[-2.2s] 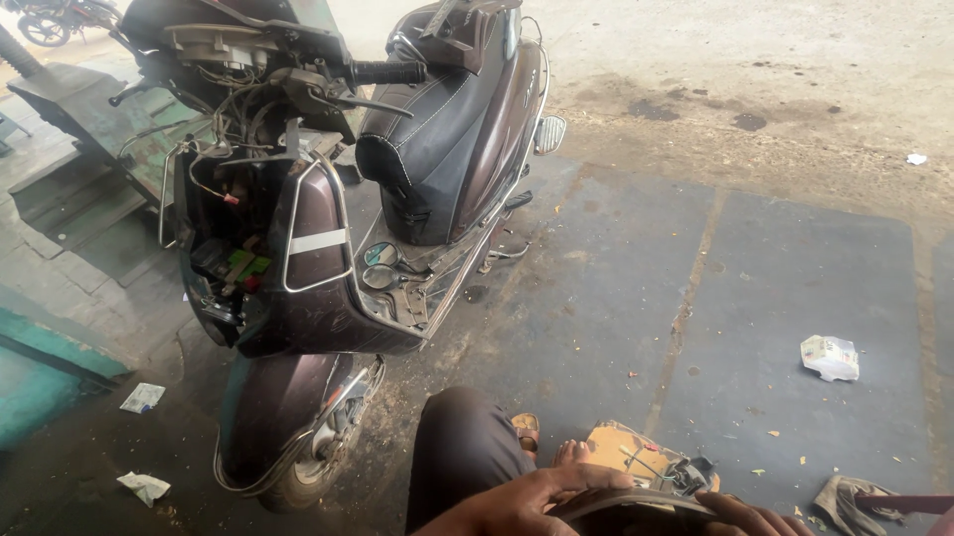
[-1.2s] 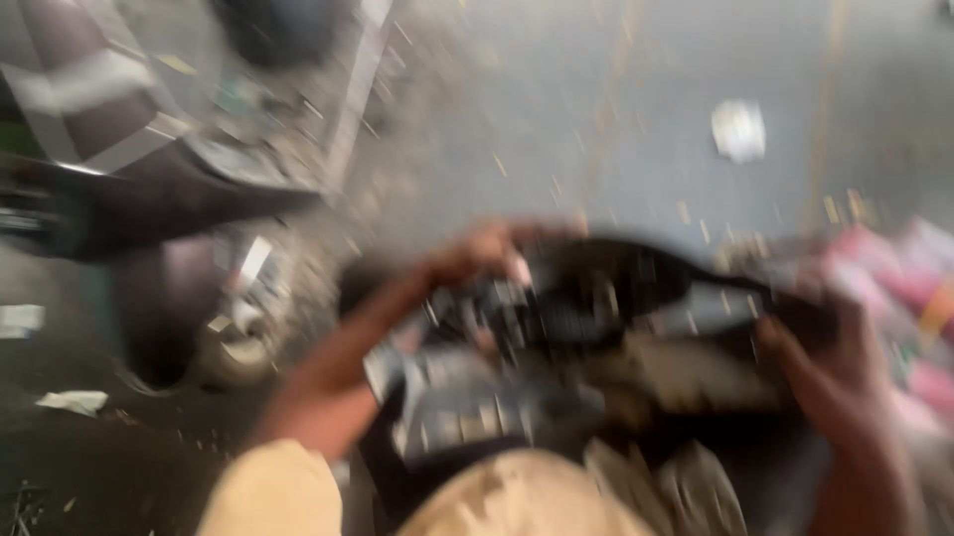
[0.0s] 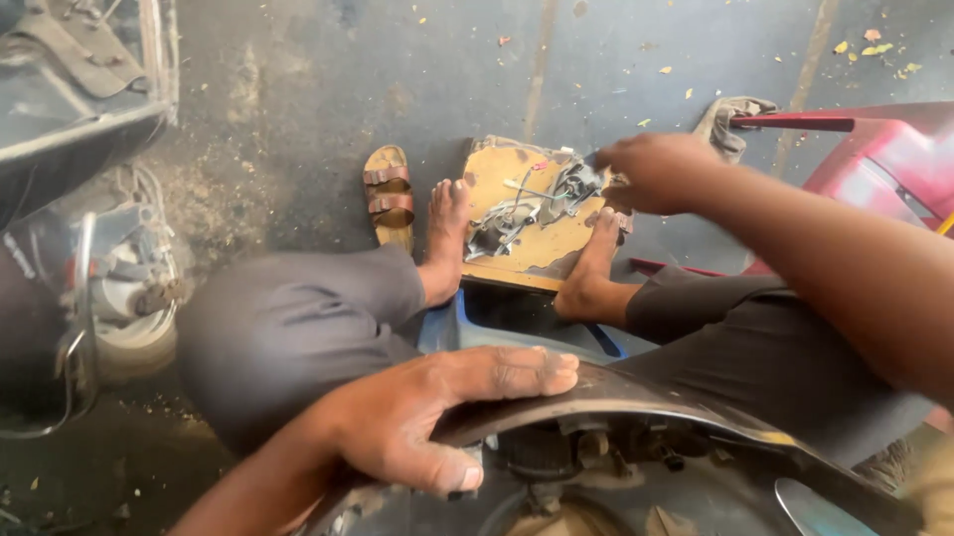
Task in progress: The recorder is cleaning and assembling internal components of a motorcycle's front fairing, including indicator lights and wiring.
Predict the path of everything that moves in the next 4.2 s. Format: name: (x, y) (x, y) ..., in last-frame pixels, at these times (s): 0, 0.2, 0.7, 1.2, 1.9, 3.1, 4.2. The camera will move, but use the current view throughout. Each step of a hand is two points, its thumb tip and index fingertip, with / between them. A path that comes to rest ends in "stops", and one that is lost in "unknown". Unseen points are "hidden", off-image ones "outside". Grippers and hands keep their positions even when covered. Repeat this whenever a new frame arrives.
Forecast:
black front fairing panel: (611, 469) (613, 438) (610, 427) (614, 453) outside stops
indicator light housing: (575, 188) (575, 188) (572, 203) (608, 143) (614, 286) (581, 345) (525, 317)
bulb socket with wire: (584, 179) (591, 173) (610, 155) (634, 132) (723, 364) (610, 435) (543, 409)
beige cleaning rag: outside outside outside outside outside hidden (685, 498)
left hand: (473, 501)/(564, 382) (472, 457)/(547, 358) (454, 436)/(546, 345) (469, 451)/(541, 349) (669, 505)/(706, 412) (519, 519)/(650, 296) (414, 436)/(538, 283)
right hand: (612, 199)/(603, 171) (611, 208)/(595, 185) (594, 204)/(574, 185) (649, 170)/(633, 125) (723, 458)/(794, 418) unknown

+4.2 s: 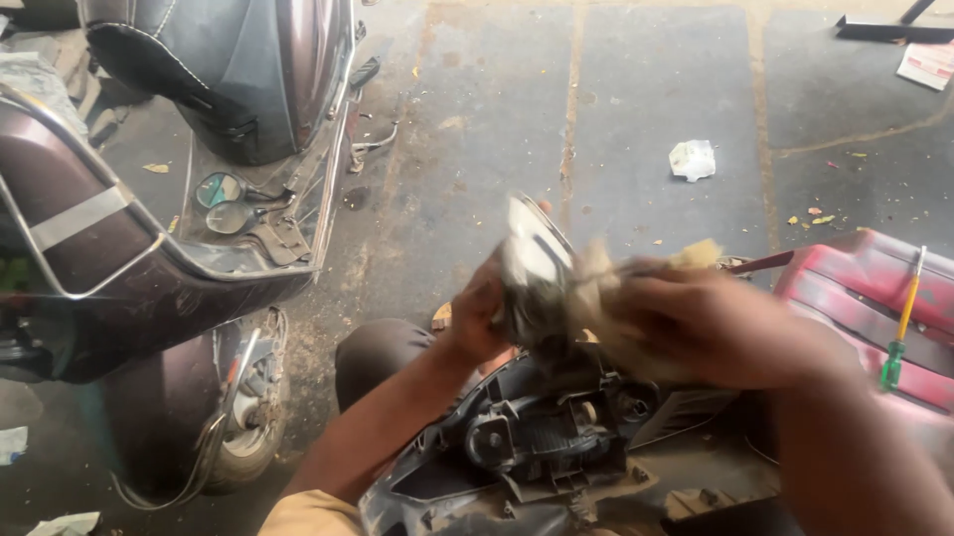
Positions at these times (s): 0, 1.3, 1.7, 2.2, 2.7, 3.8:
indicator light housing: (537, 275) (537, 270) (532, 267) (546, 276) (532, 240) (507, 241)
bulb socket with wire: (549, 302) (555, 274) (560, 272) hidden hidden hidden
beige cleaning rag: (619, 305) (626, 255) (664, 260) (582, 261) (847, 187) (538, 260)
left hand: (486, 259)/(535, 211) (494, 253)/(512, 188) (535, 282)/(509, 197) (589, 321)/(563, 232) (497, 232)/(546, 222) (492, 265)/(530, 224)
right hand: (622, 342)/(599, 314) (604, 319)/(601, 270) (675, 288)/(675, 270) (597, 294)/(592, 263) (761, 245)/(756, 211) (554, 315)/(553, 265)

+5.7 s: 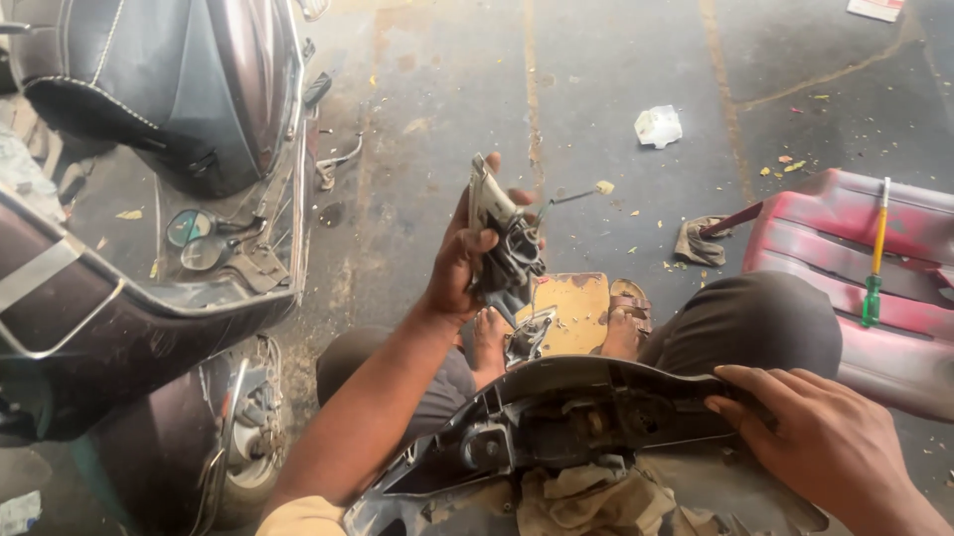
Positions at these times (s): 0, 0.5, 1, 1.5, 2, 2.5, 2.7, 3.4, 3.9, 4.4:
indicator light housing: (501, 238) (527, 244) (482, 241) (497, 230) (510, 248) (492, 245) (491, 243) (485, 274) (518, 292) (524, 292)
bulb socket with wire: (519, 243) (547, 274) (511, 260) (530, 253) (528, 274) (581, 224) (593, 214) (587, 215) (565, 203) (537, 205)
amber bulb: hidden hidden hidden hidden hidden (547, 246) (561, 236) (561, 223) (545, 195) (511, 196)
left hand: (494, 237)/(497, 160) (510, 264)/(522, 171) (473, 269)/(471, 178) (480, 248)/(485, 178) (479, 229)/(526, 208) (446, 228)/(503, 202) (445, 229)/(503, 199) (462, 265)/(499, 231) (520, 274)/(545, 243) (511, 270)/(547, 224)
right hand: (712, 403)/(724, 364) (659, 318)/(679, 263) (537, 305)/(516, 246) (533, 280)/(526, 241) (545, 292)/(528, 261) (598, 234)/(584, 210) (613, 227)/(597, 199) (602, 229)/(590, 201) (579, 223)/(577, 200) (552, 232)/(563, 207)

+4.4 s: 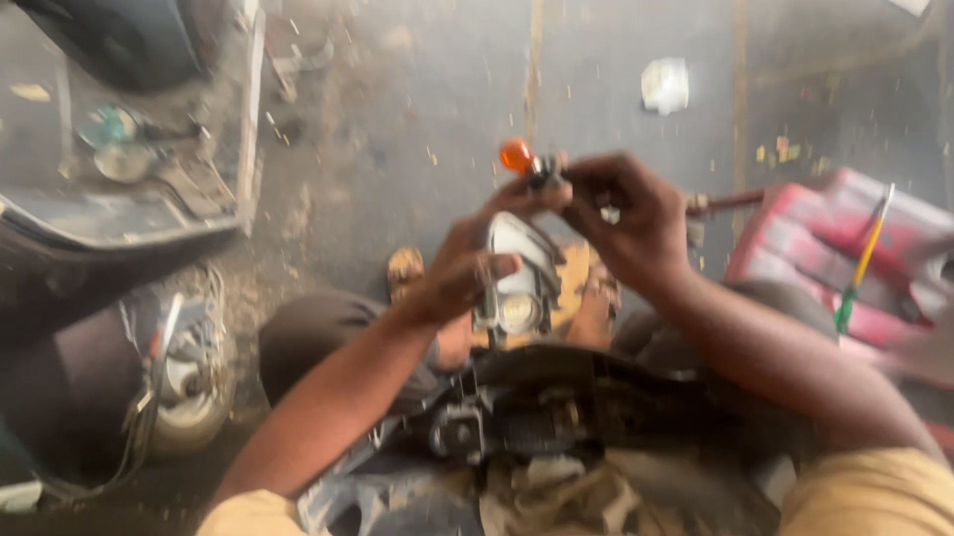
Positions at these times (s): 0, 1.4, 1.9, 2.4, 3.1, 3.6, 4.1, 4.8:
indicator light housing: (517, 280) (495, 247) (509, 277) (514, 277) (512, 303) (511, 319) (512, 332) hidden
bulb socket with wire: (546, 171) hidden (546, 181) (538, 178) (482, 186) (448, 190) (462, 191) hidden
beige cleaning rag: (574, 491) (574, 491) (683, 432) (774, 163) (487, 213) (527, 242) (533, 251) (503, 230)
left hand: (508, 257)/(554, 197) (485, 235)/(514, 194) (500, 259)/(556, 210) (539, 286)/(569, 207) (542, 271)/(542, 197) (549, 280)/(562, 245) (528, 311)/(546, 266) (491, 286)/(516, 202)
right hand: (556, 205)/(573, 176) (702, 449)/(681, 441) (764, 376)/(747, 370) outside/(913, 117) (529, 196)/(522, 150) (564, 211)/(540, 175) (537, 245)/(523, 181) (573, 182)/(534, 187)

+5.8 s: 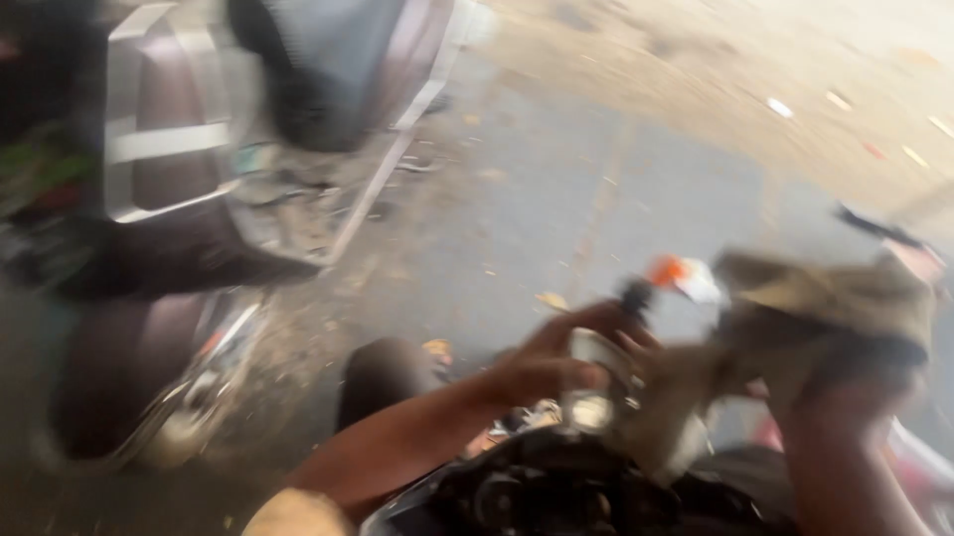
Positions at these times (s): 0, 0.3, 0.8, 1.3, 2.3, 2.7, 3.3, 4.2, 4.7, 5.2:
indicator light housing: (593, 384) (626, 388) (628, 375) (627, 370) (609, 360) (609, 371) (601, 379) (616, 423) (616, 399) (619, 398)
bulb socket with wire: (635, 298) (668, 302) (705, 310) (682, 318) (610, 317) (620, 331) (693, 334) (672, 349) (638, 340) (636, 329)
amber bulb: (666, 272) (692, 277) (714, 298) (686, 299) (589, 285) (600, 302) (729, 326) (703, 381) (668, 367) (671, 356)
beige cleaning rag: (775, 335) (698, 321) (739, 305) (713, 330) (749, 504) outside stops
left hand: (601, 381)/(640, 343) (628, 382)/(662, 342) (642, 380)/(677, 293) (650, 383)/(671, 303) (595, 300)/(618, 298) (614, 326)/(621, 305) (623, 358)/(649, 334) (642, 369)/(681, 344) (634, 348)/(657, 330) (629, 331)/(650, 317)
right hand: (788, 305)/(735, 307) (709, 330)/(694, 304) (691, 335)/(726, 286) (680, 343)/(703, 294) (688, 531)/(681, 507) (682, 465)/(697, 427) (709, 358)/(730, 313) (679, 382)/(719, 365) (662, 386)/(693, 356) (662, 374)/(687, 346)

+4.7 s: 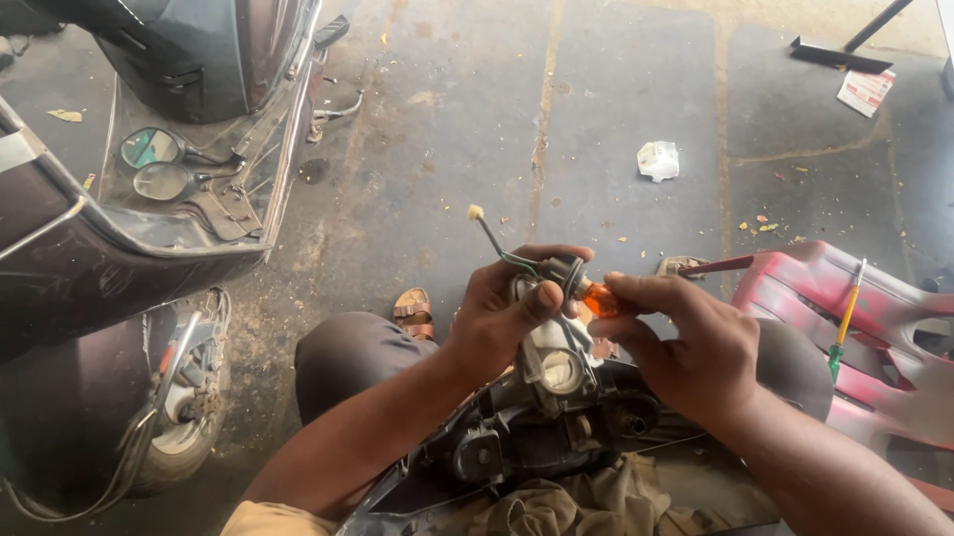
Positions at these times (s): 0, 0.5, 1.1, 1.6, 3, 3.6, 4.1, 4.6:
indicator light housing: (552, 351) (555, 348) (548, 358) (549, 346) (552, 348) (556, 381) (550, 341) (544, 367)
bulb socket with wire: (560, 278) (557, 266) (554, 261) (548, 254) (549, 257) (554, 272) (553, 257) (536, 269)
amber bulb: (599, 299) (600, 286) (650, 293) (641, 302) (586, 299) (565, 289) (630, 265) (635, 290)
left hand: (554, 293)/(582, 259) (546, 273)/(572, 245) (526, 262)/(570, 242) (531, 260)/(558, 237) (542, 268)/(563, 244) (551, 282)/(586, 272) (545, 275)/(563, 240) (495, 266)/(564, 250)
right hand: (599, 320)/(622, 279) (596, 307)/(612, 272) (657, 318)/(670, 284) (643, 327)/(653, 286) (579, 313)/(578, 282) (582, 314)/(581, 285) (644, 278)/(633, 243) (620, 308)/(668, 271)

